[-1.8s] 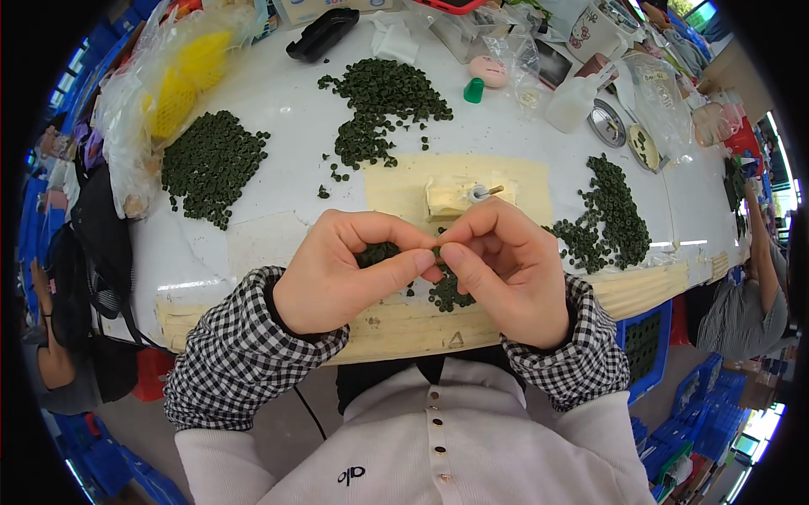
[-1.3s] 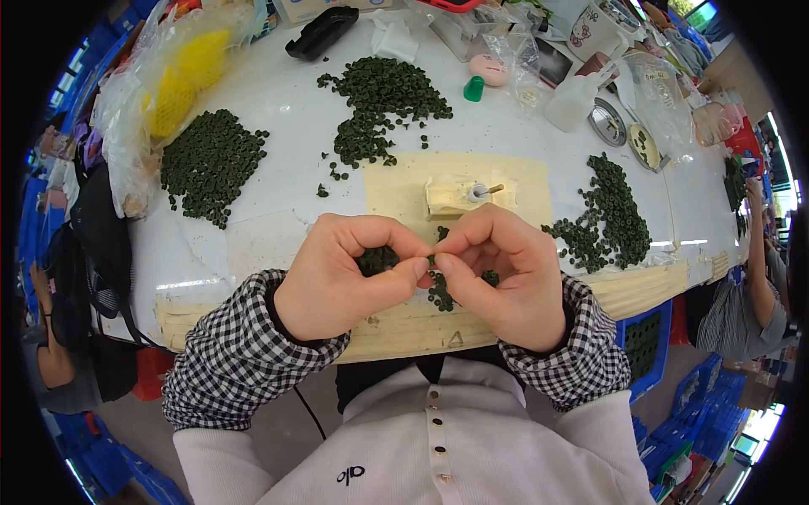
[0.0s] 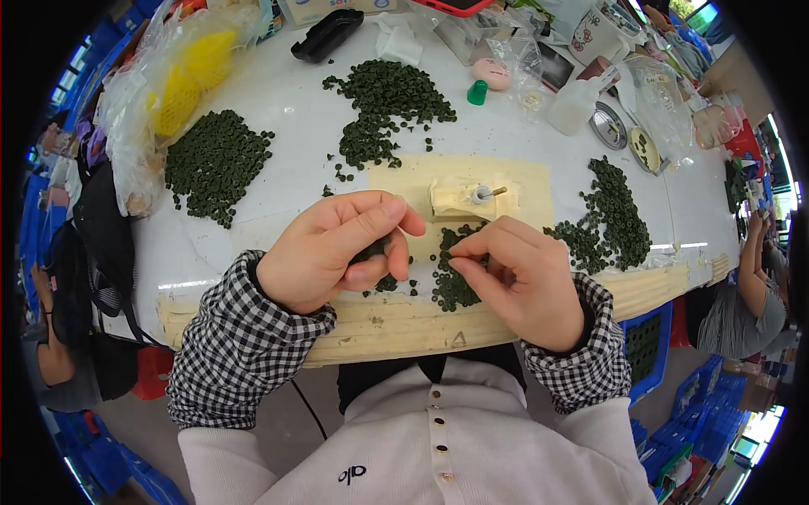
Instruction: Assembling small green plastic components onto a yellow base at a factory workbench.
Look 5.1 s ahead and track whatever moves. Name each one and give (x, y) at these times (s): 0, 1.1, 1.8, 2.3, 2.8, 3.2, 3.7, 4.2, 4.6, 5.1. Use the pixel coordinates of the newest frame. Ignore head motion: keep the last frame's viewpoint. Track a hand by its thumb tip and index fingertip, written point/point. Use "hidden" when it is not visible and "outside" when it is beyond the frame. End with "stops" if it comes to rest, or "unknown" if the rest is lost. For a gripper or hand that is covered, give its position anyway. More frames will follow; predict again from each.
handful of small green plastic pieces: (370, 251) (363, 237) (367, 230) (370, 224) (372, 228) (373, 231) (375, 239) (382, 251) (369, 254) (369, 255)
small green plastic piece: hidden hidden (414, 229) (418, 235) (420, 229) (425, 240) (434, 249) (436, 267) (433, 261) (432, 260)
left hand: (393, 204)/(413, 235) (376, 182)/(401, 225) (397, 230)/(422, 218) (401, 235)/(409, 225) (402, 226)/(415, 221) (407, 246)/(412, 229) (417, 256)/(424, 240) (424, 269)/(427, 258) (423, 266)/(424, 266) (419, 265)/(418, 269)
right hand: (468, 266)/(470, 258) (460, 254)/(468, 253) (470, 246)/(457, 227) (466, 257)/(465, 238) (464, 261)/(457, 243) (460, 254)/(458, 239) (451, 255)/(455, 242) (449, 276)/(453, 261) (449, 267)/(452, 254) (452, 266)/(451, 252)

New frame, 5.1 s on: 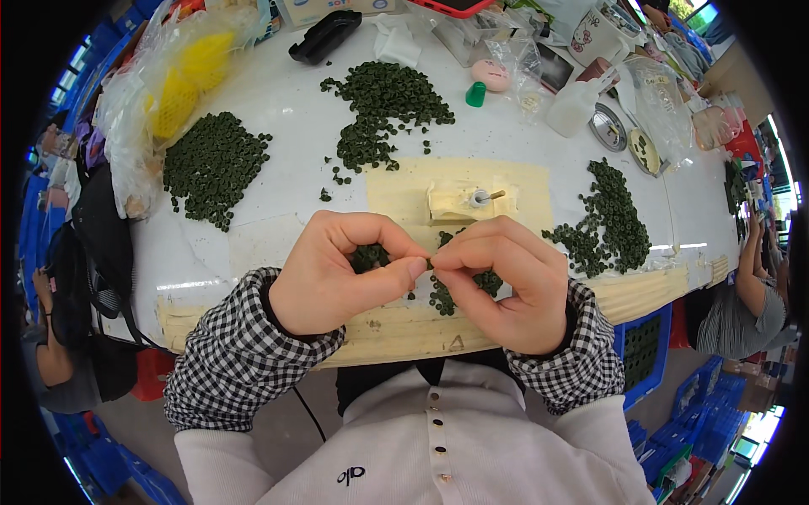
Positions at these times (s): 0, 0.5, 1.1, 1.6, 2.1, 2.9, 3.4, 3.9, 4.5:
handful of small green plastic pieces: (367, 259) (372, 264) (352, 208) hidden hidden hidden hidden (375, 242) (376, 250)
left hand: (417, 270)/(416, 273) (415, 278)/(415, 275) (376, 223)/(391, 206) (373, 196)/(402, 207) (401, 234)/(425, 230) (399, 229)/(415, 242) (397, 231)/(420, 226) (409, 248)/(427, 237) (417, 274)/(423, 248)
right hand: (450, 270)/(449, 257) (446, 279)/(449, 265) (454, 296)/(457, 284) (462, 301)/(468, 295) (473, 270)/(460, 255) (467, 272)/(459, 254) (470, 261)/(457, 243) (471, 260)/(458, 239) (462, 268)/(460, 250)

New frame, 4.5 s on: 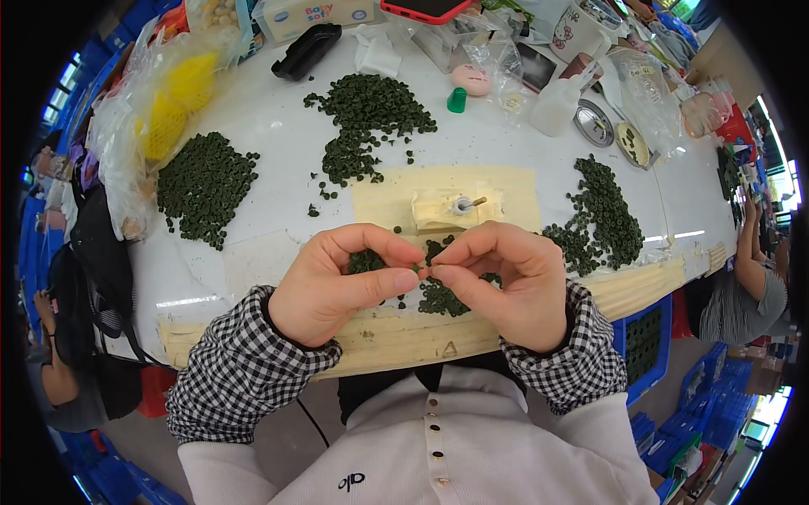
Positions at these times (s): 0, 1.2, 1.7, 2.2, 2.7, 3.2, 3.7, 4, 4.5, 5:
handful of small green plastic pieces: (363, 263) (362, 271) (361, 272) (357, 269) (353, 266) (352, 259) (354, 272) (354, 274) (356, 281) (318, 252)
small green plastic piece: (418, 269) (426, 275) (426, 279) (425, 275) (420, 266) (413, 252) (419, 272) (419, 273) (421, 282) hidden
left hand: (404, 284)/(409, 258) (414, 278)/(416, 275) (411, 285)/(417, 276) (410, 285)/(413, 276) (408, 274)/(411, 266) (394, 261)/(403, 254) (411, 282)/(413, 279) (407, 281)/(410, 281) (406, 291)/(409, 288) (366, 271)/(357, 273)
right hand: (448, 275)/(445, 258) (444, 281)/(441, 265) (445, 281)/(438, 265) (446, 277)/(440, 261) (442, 275)/(437, 255) (440, 276)/(428, 252) (441, 278)/(438, 262) (442, 278)/(434, 263) (438, 290)/(431, 273) (445, 273)/(441, 261)

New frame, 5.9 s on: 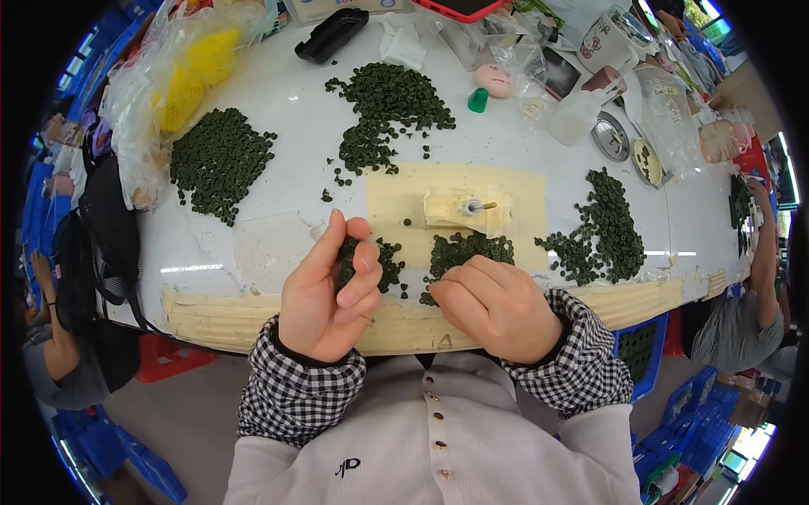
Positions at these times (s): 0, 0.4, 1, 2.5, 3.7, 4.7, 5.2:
handful of small green plastic pieces: (345, 263) (370, 278) (389, 286) (386, 279) (384, 280) (386, 284) (392, 294)
small green plastic piece: hidden hidden hidden (430, 275) (433, 274) (437, 275) (443, 301)
left hand: (331, 219)/(360, 226) (368, 235)/(394, 212) (391, 247)/(427, 235) (415, 282)/(426, 266) (417, 279)/(429, 270) (422, 281)/(429, 271) (432, 298)/(439, 295)
right hand: (455, 306)/(452, 291) (468, 299)/(455, 279) (468, 304)/(447, 271) (467, 287)/(456, 260) (460, 287)/(454, 264) (456, 286)/(457, 269) (456, 308)/(455, 292)

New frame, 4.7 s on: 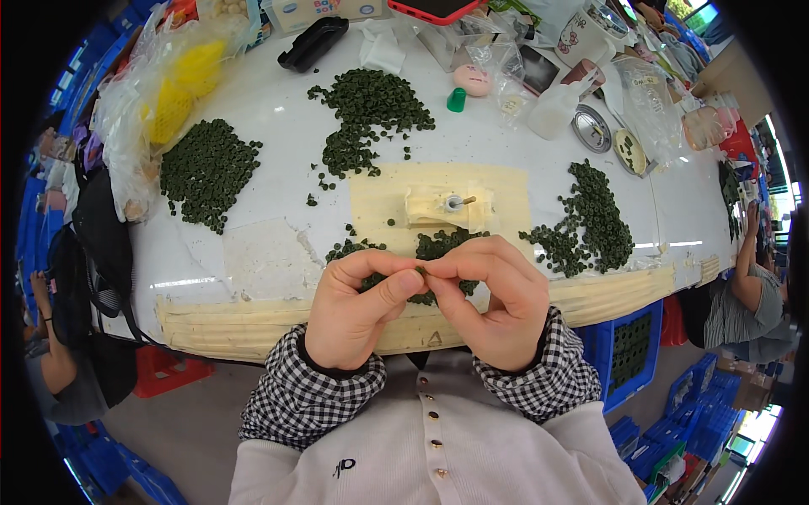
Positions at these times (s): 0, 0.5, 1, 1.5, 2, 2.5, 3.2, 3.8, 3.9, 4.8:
handful of small green plastic pieces: (372, 282) (378, 291) (368, 298) (361, 297) (315, 282) (321, 286) (343, 306) hidden hidden (368, 291)
small green plastic piece: (421, 270) (428, 296) (426, 294) (419, 286) hidden hidden hidden hidden hidden hidden
left hand: (407, 278)/(413, 267) (417, 293)/(424, 291) (416, 297)/(423, 295) (409, 294)/(412, 289) (354, 269)/(358, 269) (310, 244)/(335, 243) (352, 259)/(380, 239) (371, 265)/(399, 260) (373, 268)/(398, 262) (402, 295)/(405, 268)
right hand: (440, 280)/(440, 263) (442, 302)/(439, 286) (446, 296)/(443, 282) (434, 294)/(428, 277) (453, 275)/(450, 264) (454, 288)/(459, 280) (433, 289)/(441, 280) (438, 290)/(443, 285) (434, 289)/(438, 287) (429, 279)/(430, 279)

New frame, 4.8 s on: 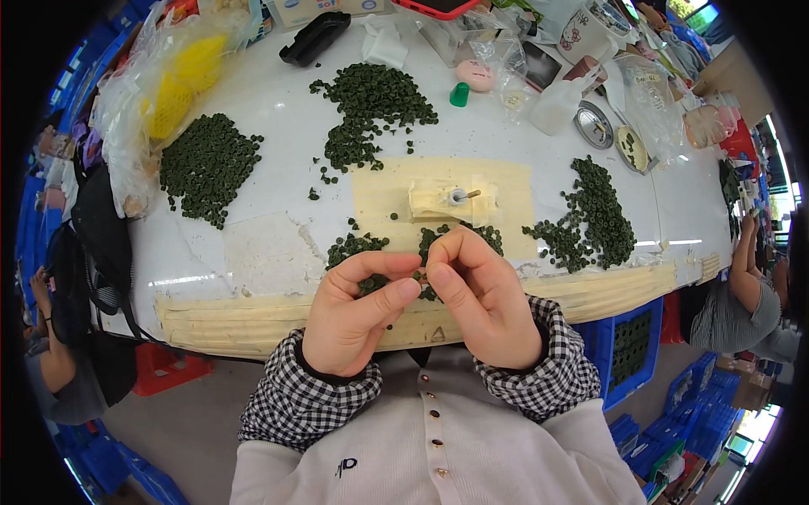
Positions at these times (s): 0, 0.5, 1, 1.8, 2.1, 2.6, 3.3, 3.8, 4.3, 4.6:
handful of small green plastic pieces: (370, 285) (363, 289) (365, 289) (358, 287) (357, 288) (358, 291) (343, 286) (317, 274) (325, 281) (337, 287)
left hand: (405, 289)/(408, 262) (411, 287)/(408, 263) (405, 283)/(407, 262) (404, 284)/(404, 260) (402, 284)/(402, 260) (403, 287)/(403, 263) (381, 275)/(388, 260) (300, 236)/(327, 228) (320, 238)/(353, 215) (334, 251)/(365, 222)
right hand: (433, 273)/(434, 273) (425, 271)/(432, 269) (425, 272)/(431, 259) (427, 272)/(426, 256) (427, 272)/(426, 256) (426, 279)/(425, 265) (423, 277)/(429, 264) (396, 326)/(400, 315) (437, 291)/(429, 274) (449, 289)/(435, 264)

